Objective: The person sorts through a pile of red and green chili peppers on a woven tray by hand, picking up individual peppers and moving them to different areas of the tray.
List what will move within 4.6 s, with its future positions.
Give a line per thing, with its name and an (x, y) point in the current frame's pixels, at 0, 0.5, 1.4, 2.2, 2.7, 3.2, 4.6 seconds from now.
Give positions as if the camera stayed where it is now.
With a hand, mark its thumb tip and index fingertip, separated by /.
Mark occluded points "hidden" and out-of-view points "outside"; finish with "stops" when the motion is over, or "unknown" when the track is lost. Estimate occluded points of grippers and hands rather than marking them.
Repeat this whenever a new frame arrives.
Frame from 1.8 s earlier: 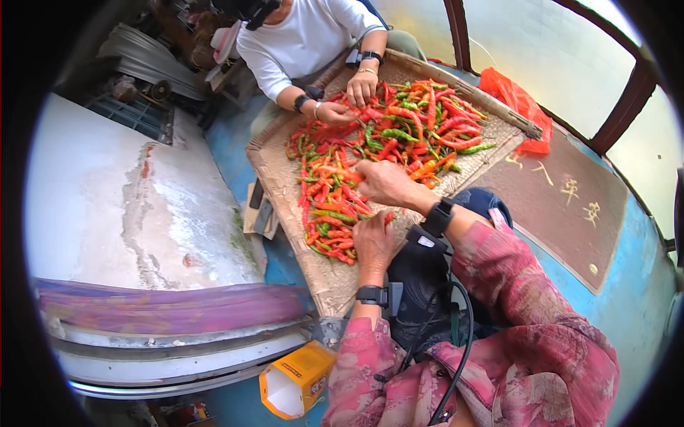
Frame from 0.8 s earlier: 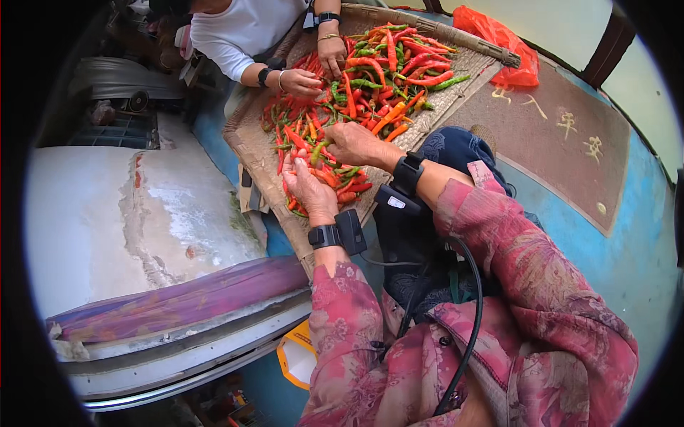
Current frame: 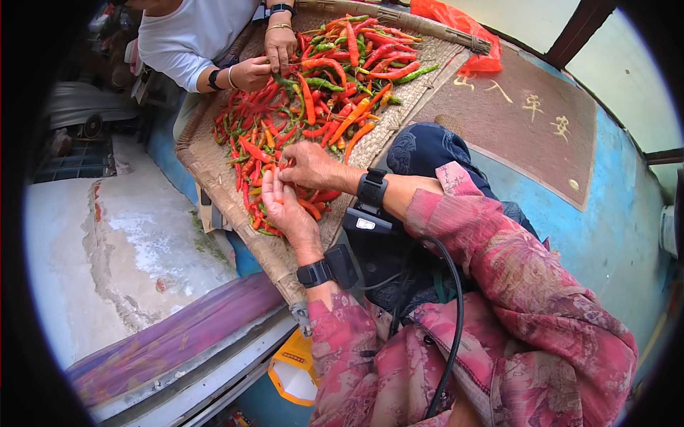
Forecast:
thick orange-red chili: hidden hidden hidden hidden hidden (241, 184) (306, 183)
left hand: (286, 182)/(272, 169) (258, 183)/(250, 173) (298, 166)/(298, 168) (298, 168)/(294, 161) (305, 167)/(304, 161) (250, 176)/(247, 173) (311, 179)/(295, 175)
right hand: (282, 173)/(291, 165) (303, 209)/(313, 200) (321, 170)/(311, 159) (318, 156)/(317, 148) (322, 159)/(323, 153) (294, 161)/(293, 153) (292, 161)/(296, 157)

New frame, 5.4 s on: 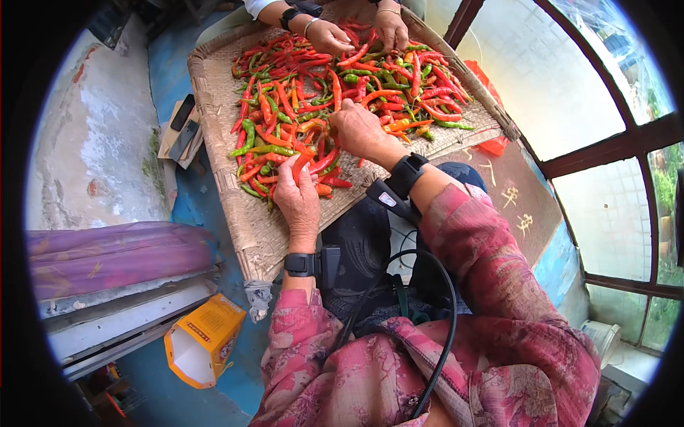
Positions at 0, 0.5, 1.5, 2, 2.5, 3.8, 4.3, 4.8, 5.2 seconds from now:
thick orange-red chili: (301, 162) (294, 168) (294, 165) (278, 175) (277, 174) (313, 160) hidden hidden hidden
left hand: (300, 167)/(297, 157) (297, 171)/(294, 160) (297, 169)/(294, 157) (282, 172)/(279, 162) (280, 174)/(277, 164) (320, 165)/(312, 162) (309, 184)/(306, 173) (292, 180)/(285, 177) (282, 158)/(285, 154)
right hand: (334, 132)/(336, 126) (345, 75)/(348, 64) (366, 82)/(371, 73) (316, 142)/(329, 144) (320, 130)/(326, 131) (313, 141)/(318, 135) (319, 167)/(319, 158) (329, 128)/(332, 123) (315, 144)/(315, 134)

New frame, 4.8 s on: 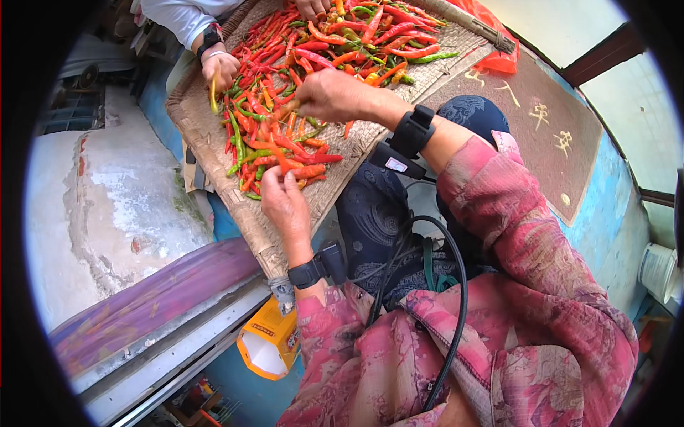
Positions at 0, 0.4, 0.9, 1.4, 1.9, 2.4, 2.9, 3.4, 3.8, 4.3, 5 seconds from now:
long orange-red chili: (278, 156) (268, 159) (292, 166) (254, 168) (263, 176) (282, 105) hidden hidden hidden hidden hidden
left hand: (289, 173)/(283, 172) (266, 160)/(270, 154) (308, 177)/(306, 161) (254, 170)/(251, 167) (242, 178)/(246, 173) (290, 117)/(284, 110) (310, 140)/(310, 129) (276, 137)/(269, 130) (265, 152)/(267, 148) (252, 159)/(258, 152) (315, 139)/(318, 140)
right hand: (301, 113)/(304, 106) (289, 135)/(290, 124) (304, 74)/(314, 71) (323, 165)/(320, 149) (315, 74)/(319, 65) (318, 115)/(322, 106) (319, 70)/(317, 55) (301, 137)/(294, 128) (310, 81)/(319, 72) (309, 113)/(315, 109) (300, 120)/(307, 111)

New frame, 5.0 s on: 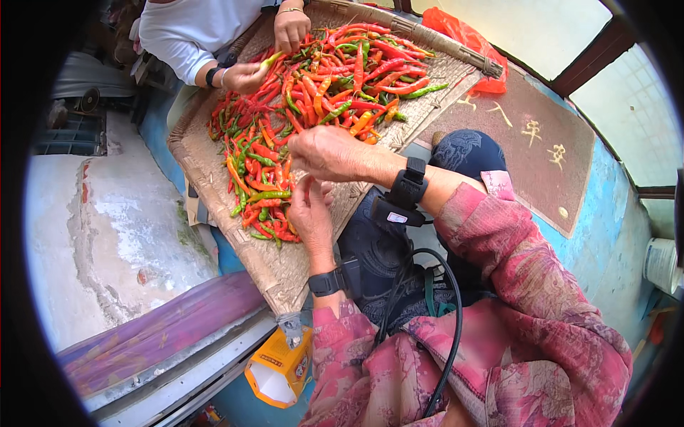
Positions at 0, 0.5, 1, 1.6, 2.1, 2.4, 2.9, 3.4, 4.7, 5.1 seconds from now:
long yellow-green chili: (269, 195) (269, 195) (269, 195) (269, 195) (269, 190) (263, 190) (296, 77) (305, 89) stops
left hand: (313, 180)/(316, 180) (308, 197)/(314, 191) (336, 204)/(346, 200) (307, 208)/(309, 190) (273, 196)/(269, 182) (255, 189)/(256, 183) (262, 200)/(261, 188) (260, 197)/(262, 185) (308, 178)/(300, 176) (289, 181)/(290, 177)
right hand: (298, 164)/(304, 154) (298, 177)/(323, 175) (318, 192)/(321, 185) (297, 139)/(301, 133) (304, 155)/(300, 148) (290, 186)/(287, 171) (311, 110)/(316, 101) (311, 179)/(316, 172) (313, 151)/(314, 140) (310, 130)/(318, 120)

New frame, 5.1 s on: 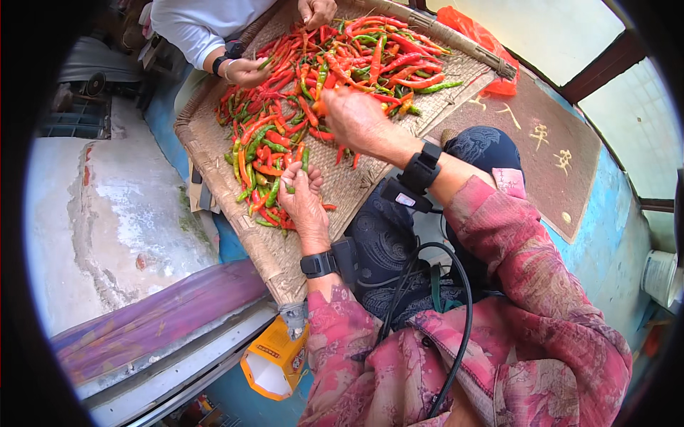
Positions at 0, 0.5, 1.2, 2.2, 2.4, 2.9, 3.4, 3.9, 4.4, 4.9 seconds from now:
small green chili: (299, 169) (304, 188) hidden hidden hidden hidden hidden hidden hidden hidden
long orange chili: hidden hidden hidden hidden (299, 175) (336, 127) hidden hidden hidden hidden
curved green chili: hidden hidden hidden hidden hidden hidden (274, 176) (275, 180) (286, 182) (291, 185)
curved dark green chili: hidden hidden hidden hidden hidden hidden hidden (327, 182) (320, 177) (313, 172)
left hand: (298, 170)/(298, 166) (314, 169)/(315, 168) (304, 147)/(291, 129) (286, 166)/(275, 162) (273, 173)/(268, 170) (272, 186)/(270, 185) (286, 179)/(288, 181) (286, 180)/(288, 179) (295, 181)/(298, 181) (291, 183)/(292, 178)
right hand: (323, 119)/(330, 110) (318, 144)/(310, 131) (324, 105)/(328, 89) (325, 143)/(332, 136) (326, 163)/(324, 151) (309, 189)/(304, 175) (318, 161)/(318, 154) (328, 115)/(325, 108) (331, 177)/(320, 168) (327, 147)/(324, 144)

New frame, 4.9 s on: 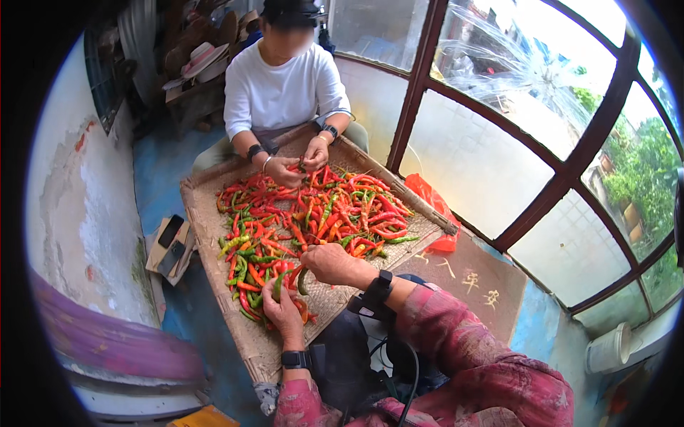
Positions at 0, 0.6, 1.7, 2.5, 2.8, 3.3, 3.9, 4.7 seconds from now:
curved green chili: (278, 286) (284, 286) (294, 283) (287, 283) hidden hidden hidden hidden
curved dark green chili: (302, 281) (308, 255) hidden hidden hidden hidden hidden hidden
tapered orange chili: hidden (288, 242) (325, 196) hidden hidden hidden hidden hidden
left hand: (279, 284)/(279, 281) (289, 282)/(287, 284) (296, 285)/(293, 278) (292, 282)/(290, 277) (287, 256)/(300, 265) (265, 231)/(278, 243) (275, 258)/(288, 275) (262, 270)/(277, 271)
right hand: (315, 266)/(313, 263) (308, 251)/(305, 237) (342, 208)/(334, 217) (300, 271)/(304, 268) (298, 254)/(306, 249) (281, 239)/(286, 237) (298, 265)/(297, 260) (298, 278)/(299, 270)

